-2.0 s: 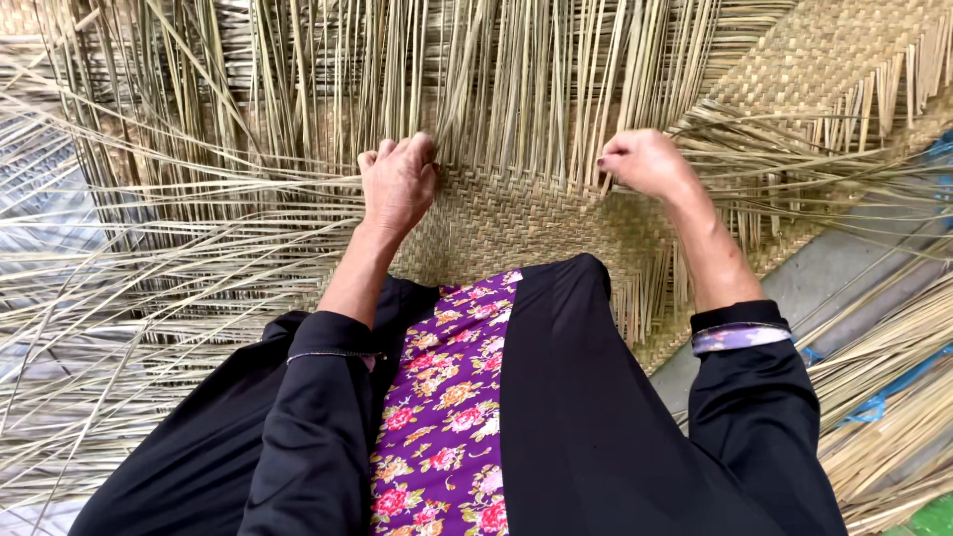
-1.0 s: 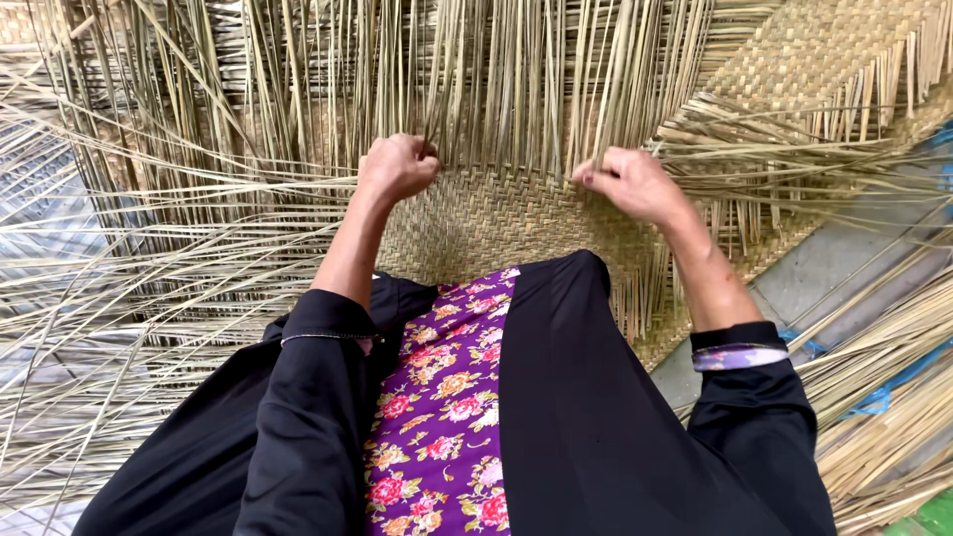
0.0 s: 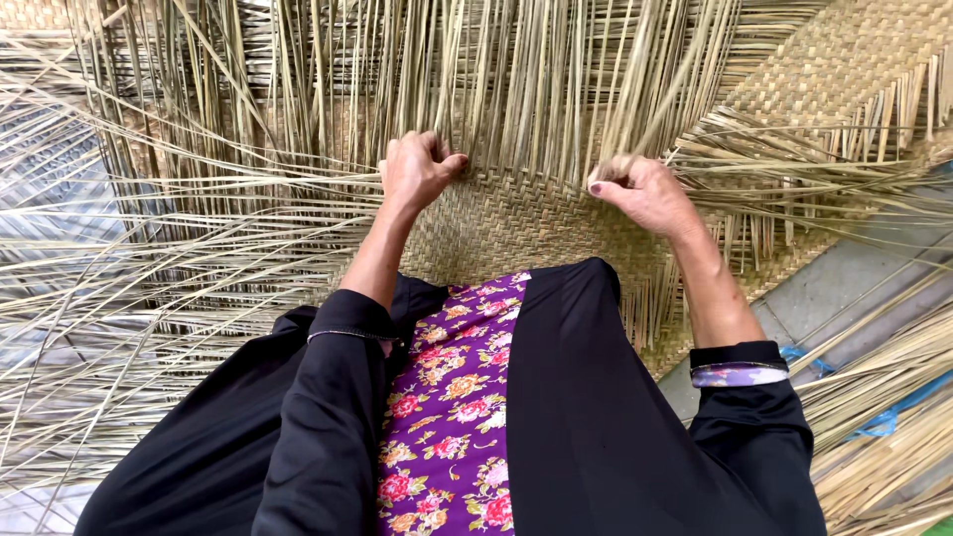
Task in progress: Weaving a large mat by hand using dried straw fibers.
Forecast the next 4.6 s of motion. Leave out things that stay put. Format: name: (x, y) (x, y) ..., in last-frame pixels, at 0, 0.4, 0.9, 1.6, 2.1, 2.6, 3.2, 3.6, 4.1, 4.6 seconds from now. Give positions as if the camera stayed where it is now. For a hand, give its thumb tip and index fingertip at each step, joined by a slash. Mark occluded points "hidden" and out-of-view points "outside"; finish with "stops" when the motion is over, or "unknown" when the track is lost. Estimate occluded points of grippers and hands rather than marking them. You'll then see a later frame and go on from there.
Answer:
bunch of straw fibers: (457, 92) (482, 88) (479, 79) (514, 80) (492, 69) (516, 76) (525, 80) (516, 84) (523, 78) (551, 89)
bunch of straw fibers: (627, 92) (595, 84) (602, 80) (619, 83) (585, 75) (598, 83) (585, 75) (568, 82) (587, 84) (603, 88)
left hand: (456, 159)/(447, 164) (458, 163)/(460, 164) (468, 162)/(460, 162) (475, 162)/(479, 160) (481, 147)/(474, 159) (501, 161)/(495, 166) (515, 165)/(511, 169) (516, 160)/(512, 164) (517, 162)/(513, 153) (529, 174)/(523, 174)
right hand: (602, 186)/(603, 182) (587, 170)/(583, 170) (579, 166)/(582, 174) (588, 173)/(586, 177) (555, 162)/(563, 166) (569, 182)/(572, 183) (548, 159)/(556, 152) (540, 166)/(549, 171) (561, 179)/(574, 188) (574, 170)/(567, 163)

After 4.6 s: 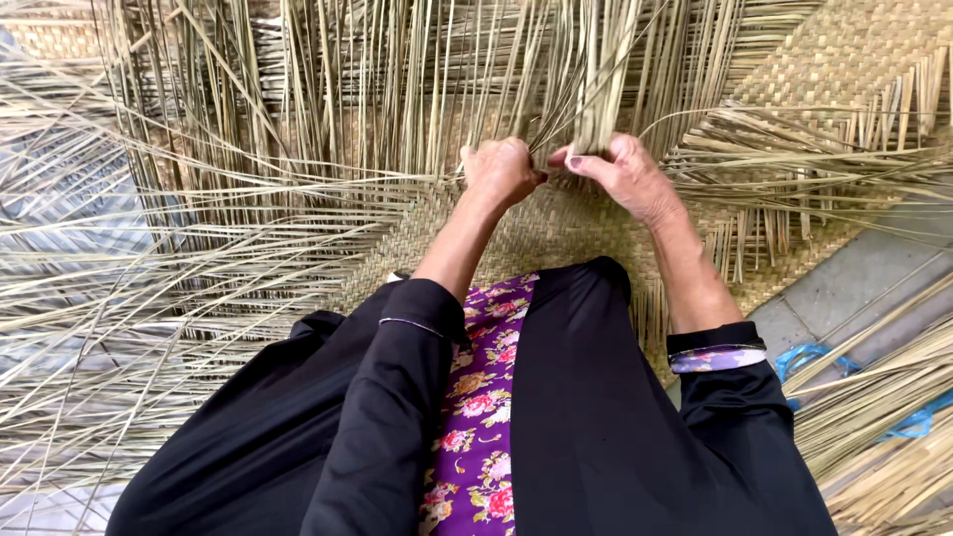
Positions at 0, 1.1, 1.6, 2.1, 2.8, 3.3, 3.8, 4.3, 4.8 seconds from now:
bunch of straw fibers: (552, 86) (480, 76) hidden hidden (471, 90) (474, 87) (477, 90) (484, 87) (489, 80)
bunch of straw fibers: (602, 82) hidden hidden hidden hidden hidden hidden (650, 87) (651, 80)
single straw strand: (700, 110) (721, 103) (439, 116) hidden hidden hidden hidden hidden hidden
left hand: (533, 172)/(528, 172) (460, 162)/(451, 149) (279, 151)/(266, 153) (288, 147)/(268, 129) (441, 168)/(452, 162) (449, 167)/(454, 163) (459, 168)/(451, 168) (464, 169)/(454, 169) (460, 165)/(466, 162)
right hand: (575, 165)/(568, 158) (635, 106)/(627, 97) (556, 216)/(555, 178) (649, 192)/(651, 200) (640, 208)/(637, 208) (583, 198)/(597, 206) (624, 161)/(619, 167) (633, 159)/(631, 159) (627, 163)/(626, 164)

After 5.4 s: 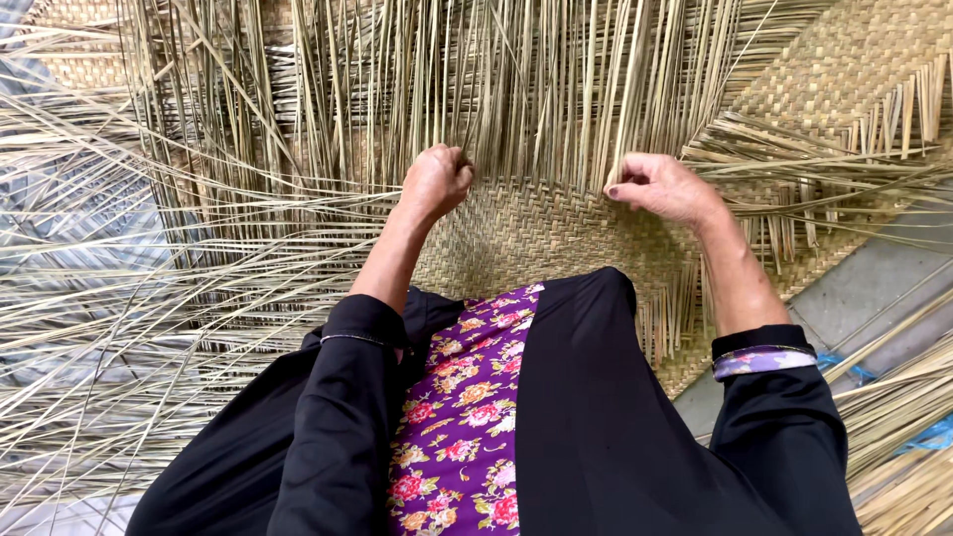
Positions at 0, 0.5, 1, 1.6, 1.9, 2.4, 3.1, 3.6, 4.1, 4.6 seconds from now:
bunch of straw fibers: (485, 98) (487, 93) (502, 93) (493, 95) (513, 97) (498, 102) (496, 94) (524, 91) (509, 92) (540, 102)
bunch of straw fibers: (628, 92) (633, 91) (622, 90) (603, 94) (617, 94) (613, 98) (582, 93) (590, 89) (562, 94) (582, 92)
left hand: (463, 172)/(465, 174) (460, 172)/(472, 169) (478, 176)/(480, 170) (479, 170)/(477, 181) (491, 184)/(489, 169) (490, 177)/(490, 178) (496, 169)/(488, 176) (512, 167)/(509, 169) (508, 166)/(498, 167) (535, 177)/(525, 181)
right hand: (620, 189)/(621, 185) (616, 176)/(616, 187) (603, 186)/(604, 181) (580, 173)/(591, 189) (584, 172)/(592, 174) (583, 175)/(587, 173) (567, 175)/(563, 169) (564, 175)/(567, 170) (551, 171)/(555, 183) (554, 183)/(562, 178)

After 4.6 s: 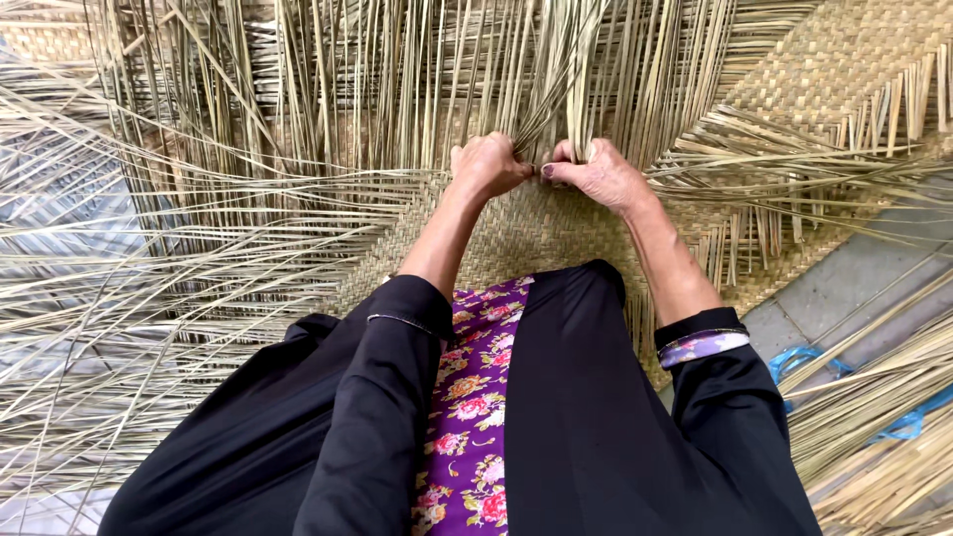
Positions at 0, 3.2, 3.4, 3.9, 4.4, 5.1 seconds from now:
bunch of straw fibers: (536, 86) hidden hidden hidden hidden (464, 93)
single straw strand: hidden (646, 289) (531, 207) (497, 217) hidden hidden
left hand: (529, 165)/(519, 169) (438, 154)/(437, 144) (439, 159)/(442, 142) (448, 174)/(447, 148) (448, 173)/(450, 148) (457, 145)/(447, 149)
right hand: (550, 172)/(558, 166) (623, 131)/(649, 37) (554, 357)/(521, 264) (566, 270)/(569, 272) unknown

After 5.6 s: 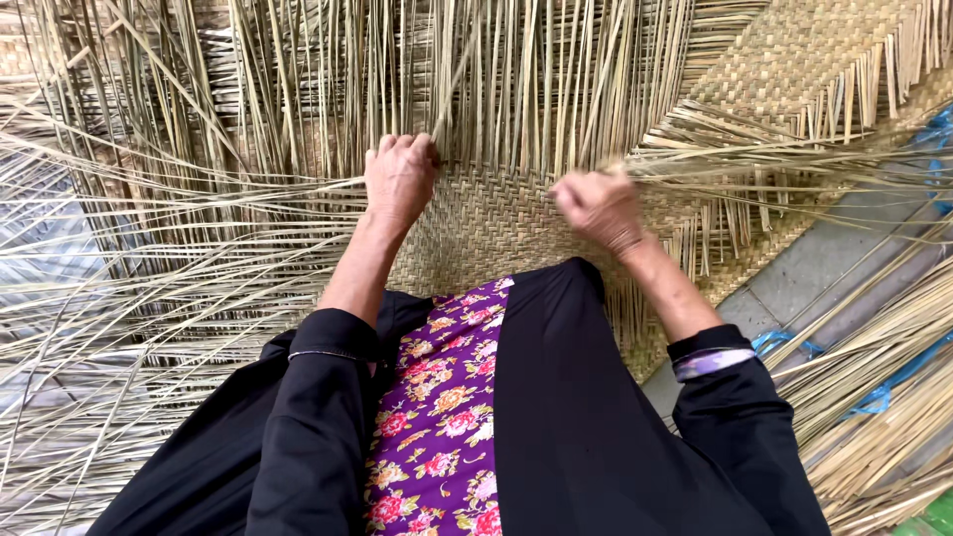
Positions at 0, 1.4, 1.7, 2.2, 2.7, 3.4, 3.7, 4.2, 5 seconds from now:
bunch of straw fibers: (451, 92) (467, 93) (456, 89) (460, 86) (482, 79) (498, 75) (500, 79) (509, 74) (519, 86)
bunch of straw fibers: hidden (596, 90) (606, 81) (587, 84) (596, 76) (570, 69) (577, 79) (549, 72) (559, 79)
left hand: (428, 163)/(427, 161) (433, 164)/(439, 163) (438, 164)/(438, 162) (447, 150)/(442, 162) (472, 150)/(455, 164) (486, 152)/(474, 162) (489, 152)/(475, 162) (495, 159)/(486, 161) (506, 163)/(497, 158)
right hand: (555, 196)/(561, 203) (581, 163)/(581, 174) (578, 167)/(585, 171) (578, 166)/(575, 176) (568, 170)/(570, 171) (539, 158)/(560, 160) (548, 169)/(549, 169) (523, 158)/(541, 169) (527, 173)/(530, 170)

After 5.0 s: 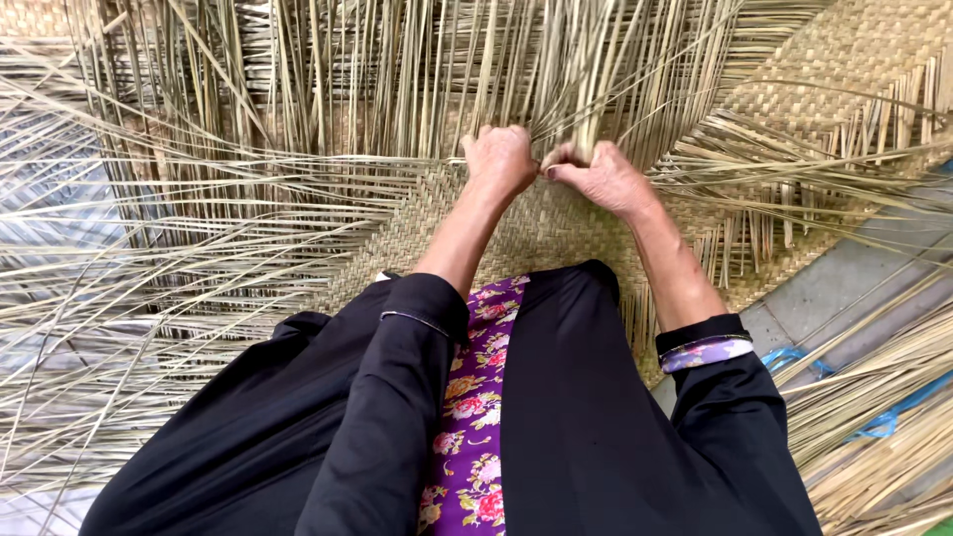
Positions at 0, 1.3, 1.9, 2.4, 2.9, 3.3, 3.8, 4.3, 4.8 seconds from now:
bunch of straw fibers: (551, 82) (577, 69) (522, 83) hidden hidden hidden hidden (475, 76) (478, 80)
single straw strand: hidden hidden (673, 104) (352, 89) (370, 103) hidden hidden hidden hidden
left hand: (530, 159)/(522, 154) (574, 119)/(580, 119) (504, 157)/(483, 140) (136, 153)/(121, 145) (173, 145)/(157, 126) (441, 150)/(450, 135) (445, 154)/(451, 141) (452, 142)/(450, 143) (461, 139)/(457, 152)
right hand: (553, 171)/(556, 168) (594, 56)/(611, 61) (565, 192)/(561, 171) (547, 218)/(557, 174) (541, 213)/(555, 169) (565, 216)/(574, 182) (637, 163)/(630, 179) (629, 191)/(626, 195) (571, 195)/(571, 188)

